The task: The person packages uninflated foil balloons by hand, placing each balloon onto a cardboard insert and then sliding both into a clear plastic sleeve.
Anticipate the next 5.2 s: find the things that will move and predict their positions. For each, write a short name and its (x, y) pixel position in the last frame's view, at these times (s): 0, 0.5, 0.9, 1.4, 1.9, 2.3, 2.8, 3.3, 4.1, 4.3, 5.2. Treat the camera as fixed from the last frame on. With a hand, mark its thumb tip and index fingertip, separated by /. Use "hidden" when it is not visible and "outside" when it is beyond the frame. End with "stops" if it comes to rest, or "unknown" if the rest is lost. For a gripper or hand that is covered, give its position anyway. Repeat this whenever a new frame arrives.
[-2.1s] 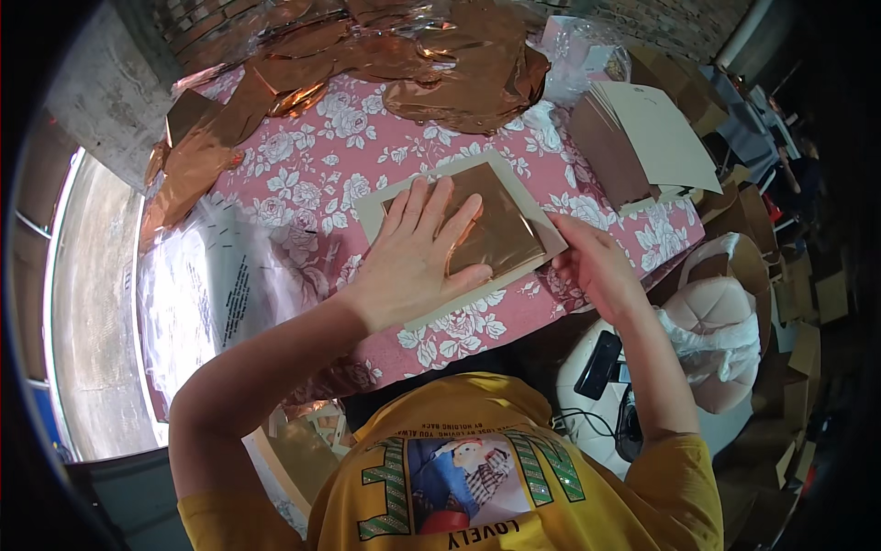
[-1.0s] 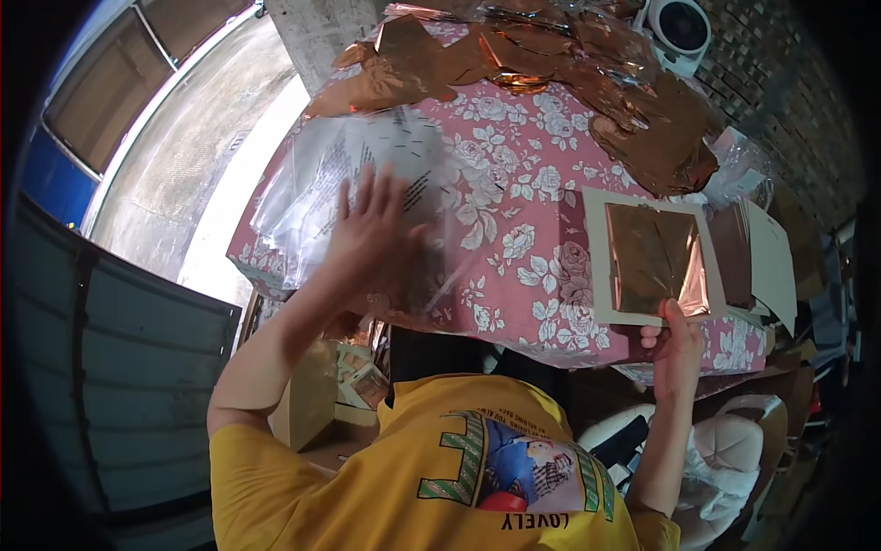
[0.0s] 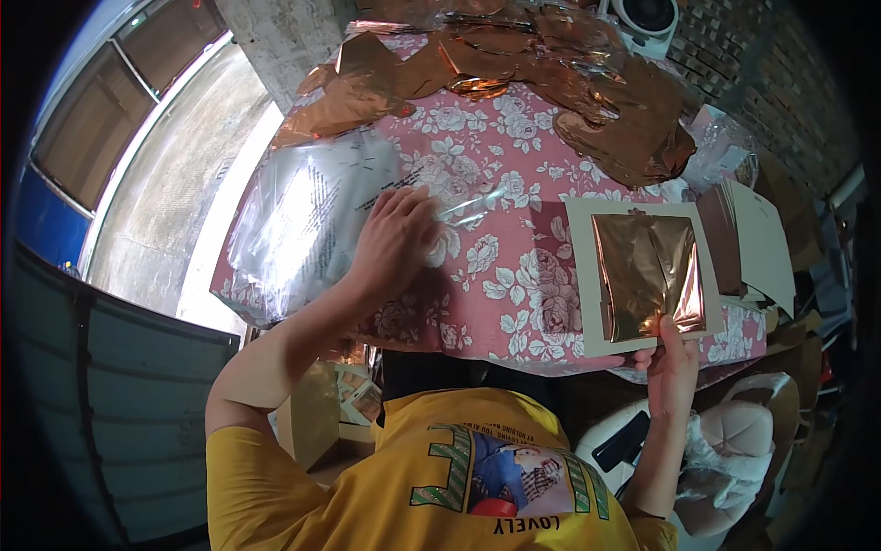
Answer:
cardboard insert with folded copper foil balloon: (644, 275) (647, 300) (651, 323) (565, 373) (566, 374) (568, 359) (571, 363) (563, 365) (568, 356) (569, 358) (566, 371)
clear plastic sleeve with printed warning: (410, 234) (474, 258) (494, 266) (512, 256) (511, 256) (508, 259) (510, 251) (502, 254) (505, 253) (506, 255) (515, 257)
left hand: (435, 228)/(436, 202) (515, 264)/(515, 243) (529, 283)/(547, 252) (546, 276)/(550, 268) (553, 297)/(563, 286) (547, 316)/(567, 304) (493, 316)/(498, 298) (466, 337)/(492, 311) (465, 331)/(477, 310) (468, 327)/(481, 306) (472, 311)/(495, 275)
right hand: (672, 314)/(653, 323) (678, 338)/(655, 348) (677, 366)/(654, 379) (614, 409)/(595, 424) (605, 402)/(589, 415) (601, 386)/(583, 405) (607, 389)/(586, 407) (596, 397)/(575, 414) (602, 391)/(580, 412) (604, 393)/(579, 411) (596, 411)/(566, 425)

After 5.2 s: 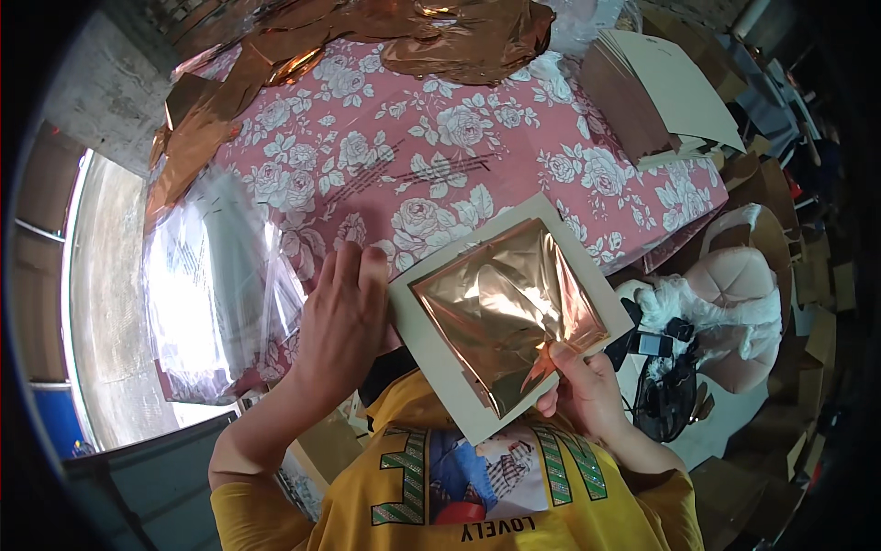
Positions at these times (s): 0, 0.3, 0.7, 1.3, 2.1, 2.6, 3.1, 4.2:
cardboard insert with folded copper foil balloon: (507, 313) (508, 303) (506, 298) (515, 292) (522, 279) (525, 284) (523, 283) (530, 305)
clear plastic sleeve with printed warning: (407, 214) (407, 208) (403, 205) (401, 209) (454, 171) (461, 168) (439, 173) (419, 219)
left hand: (374, 299)/(374, 253) (386, 309)/(390, 275) (371, 295)/(377, 260) (397, 278)/(385, 251) (399, 234)/(407, 218) (413, 247)/(411, 216) (408, 233)/(404, 200) (423, 278)/(404, 251)
right hand: (559, 342)/(535, 367) (560, 329)/(533, 358) (555, 327)/(535, 355) (564, 321)/(537, 351) (573, 310)/(545, 335) (573, 311)/(552, 334) (576, 308)/(555, 334) (587, 322)/(568, 350)

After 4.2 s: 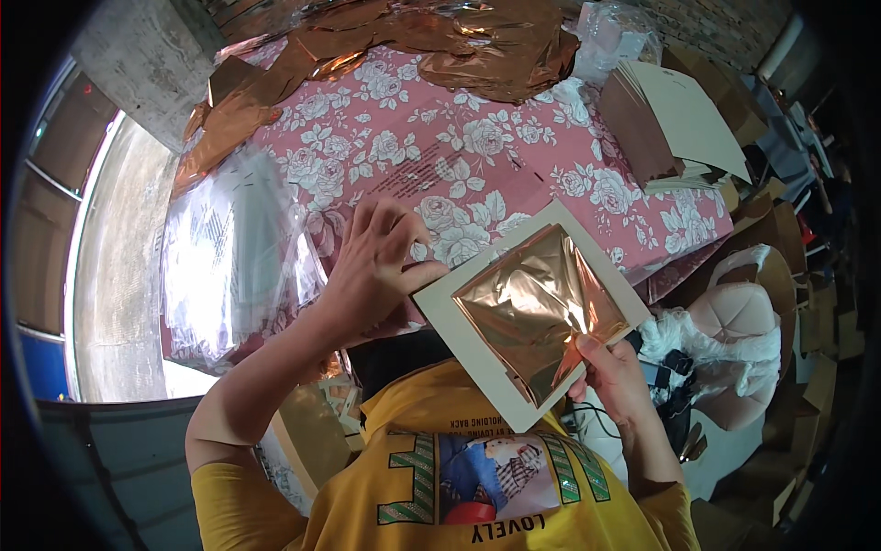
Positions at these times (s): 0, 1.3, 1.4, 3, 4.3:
cardboard insert with folded copper foil balloon: (533, 311) (524, 349) (522, 350) (509, 290) (499, 288)
clear plastic sleeve with printed warning: (438, 216) (460, 216) (461, 217) (437, 207) (452, 216)
left hand: (435, 271)/(420, 243) (440, 261)/(436, 243) (442, 259)/(437, 244) (431, 274)/(446, 233) (467, 299)/(487, 237)
right hand: (585, 333)/(564, 360) (586, 353)/(576, 369) (584, 352)/(575, 369) (551, 315)/(536, 341) (542, 313)/(526, 337)

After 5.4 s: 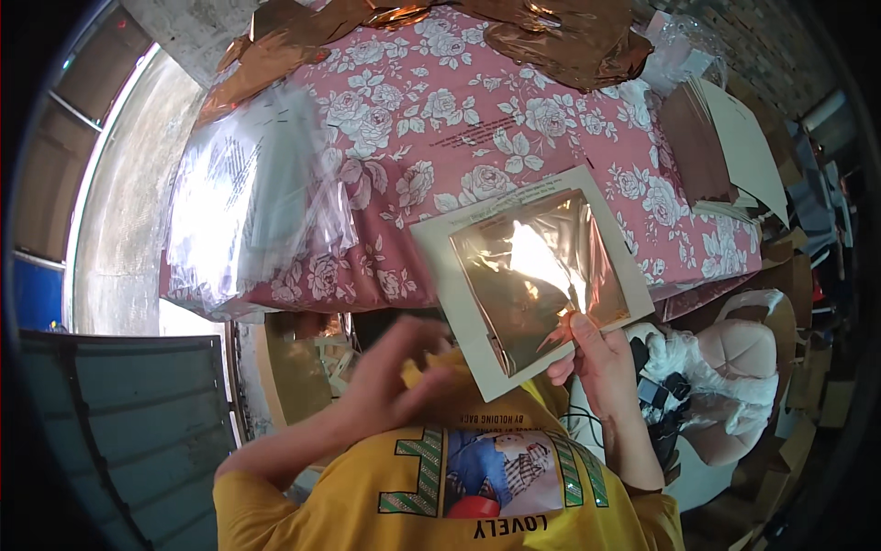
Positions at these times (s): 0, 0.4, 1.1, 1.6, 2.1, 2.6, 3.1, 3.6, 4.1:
cardboard insert with folded copper foil balloon: (533, 278) (522, 259) (521, 249) (517, 245) (514, 237) (505, 242) (510, 235) (514, 237) (521, 249)
clear plastic sleeve with printed warning: (498, 200) (497, 200) (504, 207) (504, 207) (506, 210) (502, 223) (503, 223) (509, 222) (519, 238)
left hand: (439, 364)/(439, 325) (518, 364)/(525, 328) (515, 334)/(526, 330) (520, 325)/(526, 331) (510, 314)/(521, 327) (513, 321)/(525, 328) (509, 313)/(525, 333) (516, 318)/(520, 353) (516, 330)/(508, 369)
right hand: (580, 310)/(556, 324) (562, 299)/(534, 305) (552, 293)/(528, 325) (547, 293)/(527, 315) (562, 301)/(545, 311) (550, 306)/(541, 313) (551, 302)/(547, 310) (550, 302)/(546, 309) (553, 318)/(546, 295)

